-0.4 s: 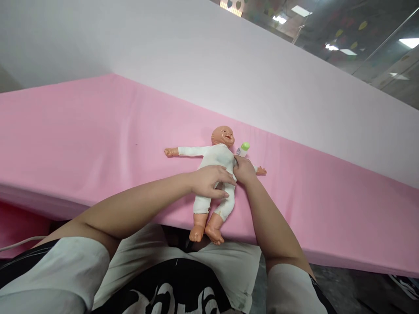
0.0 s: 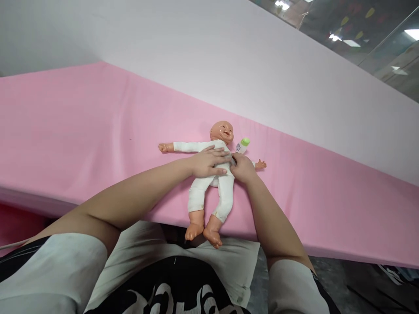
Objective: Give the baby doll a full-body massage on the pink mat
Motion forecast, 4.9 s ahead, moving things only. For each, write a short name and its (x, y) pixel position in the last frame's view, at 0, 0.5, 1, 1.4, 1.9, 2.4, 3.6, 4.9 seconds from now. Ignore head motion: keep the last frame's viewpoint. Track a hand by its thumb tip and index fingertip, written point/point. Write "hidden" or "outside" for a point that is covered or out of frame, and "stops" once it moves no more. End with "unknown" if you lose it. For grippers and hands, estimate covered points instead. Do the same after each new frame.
left hand: (226, 173)/(232, 160) (208, 146)/(212, 144) (208, 148)/(212, 148) (206, 148)/(208, 148) (191, 149)/(187, 141) (175, 147)/(170, 141) (173, 134)/(171, 131) (174, 130)/(174, 131)
right hand: (232, 166)/(229, 158) (222, 164)/(218, 155) (198, 186)/(195, 166) (226, 161)/(226, 150) (247, 169)/(252, 163) (251, 168)/(252, 164) (257, 165)/(259, 162) (258, 161)/(257, 165)

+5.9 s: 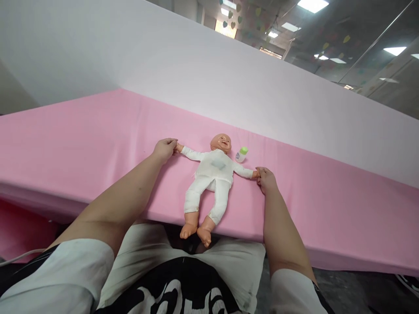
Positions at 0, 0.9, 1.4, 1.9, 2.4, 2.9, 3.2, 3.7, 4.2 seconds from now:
left hand: (179, 143)/(179, 142) (177, 142)/(178, 145) (181, 146)/(179, 143) (178, 144)/(178, 144) (181, 146)/(177, 144) (178, 146)/(178, 144) (180, 147)/(178, 144) (179, 144)/(177, 145) (185, 151)/(183, 146)

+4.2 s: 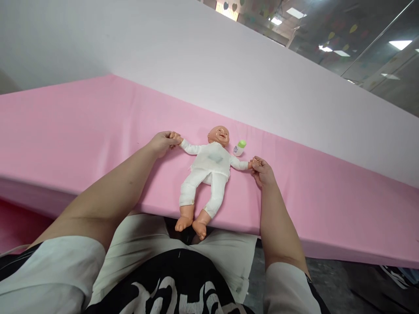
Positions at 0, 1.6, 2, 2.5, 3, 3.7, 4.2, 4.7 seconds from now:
left hand: (180, 143)/(179, 138) (184, 140)/(181, 139) (190, 142)/(186, 140) (205, 158)/(207, 151) (183, 139)/(177, 139) (202, 162)/(205, 157) (190, 141)/(187, 137) (185, 140)/(182, 133)
right hand: (252, 165)/(256, 158) (251, 159)/(259, 155) (245, 159)/(260, 151) (225, 168)/(223, 159) (249, 162)/(256, 159) (227, 171)/(222, 164) (245, 159)/(252, 151) (249, 158)/(262, 150)

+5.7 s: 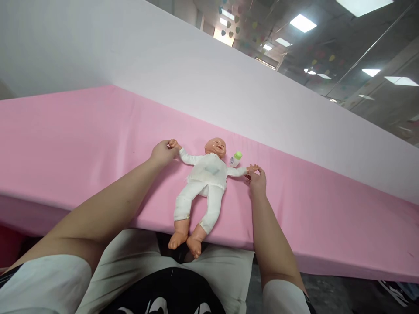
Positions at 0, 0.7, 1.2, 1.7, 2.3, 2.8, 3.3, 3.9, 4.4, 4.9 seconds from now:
left hand: (181, 150)/(177, 148) (202, 167)/(204, 162) (192, 154)/(191, 146) (180, 149)/(176, 144) (197, 174)/(205, 171) (177, 148)/(174, 147) (183, 149)/(180, 144) (194, 169)/(202, 166) (174, 148)/(170, 141) (175, 156)/(176, 147)
right hand: (248, 168)/(255, 166) (227, 172)/(228, 166) (240, 167)/(247, 161) (246, 169)/(255, 167) (221, 182)/(216, 175) (246, 169)/(254, 165) (244, 168)/(253, 163) (223, 179)/(217, 172) unknown

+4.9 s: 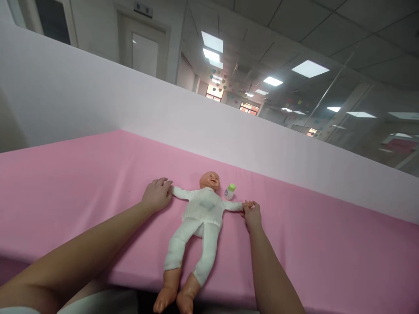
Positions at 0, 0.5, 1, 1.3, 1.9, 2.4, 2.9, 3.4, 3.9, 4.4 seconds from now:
left hand: (171, 192)/(173, 183) (193, 242)/(208, 219) (196, 211)/(200, 197) (197, 222)/(202, 206) (197, 222)/(205, 218) (194, 206)/(196, 207) (194, 209)/(202, 202) (202, 230)/(209, 228) (192, 208)/(195, 207) (199, 220)/(209, 214)
right hand: (244, 203)/(252, 200) (244, 198)/(253, 196) (220, 206)/(214, 197) (228, 200)/(231, 194) (241, 200)/(249, 199) (222, 203)/(218, 196) (234, 197)/(240, 189) (239, 197)/(246, 193) (218, 205)/(213, 196) (242, 197)/(246, 193)

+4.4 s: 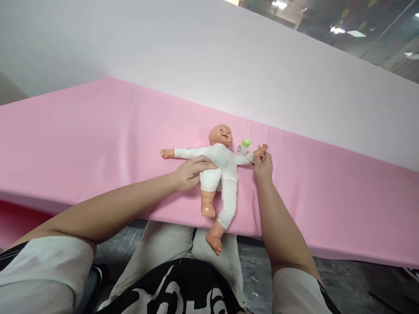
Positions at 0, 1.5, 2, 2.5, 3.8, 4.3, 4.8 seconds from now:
left hand: (208, 175)/(219, 169) (211, 193)/(217, 192) (206, 162)/(208, 163) (209, 177)/(216, 174) (209, 172)/(210, 173) (210, 179)/(212, 177) (202, 162)/(203, 165)

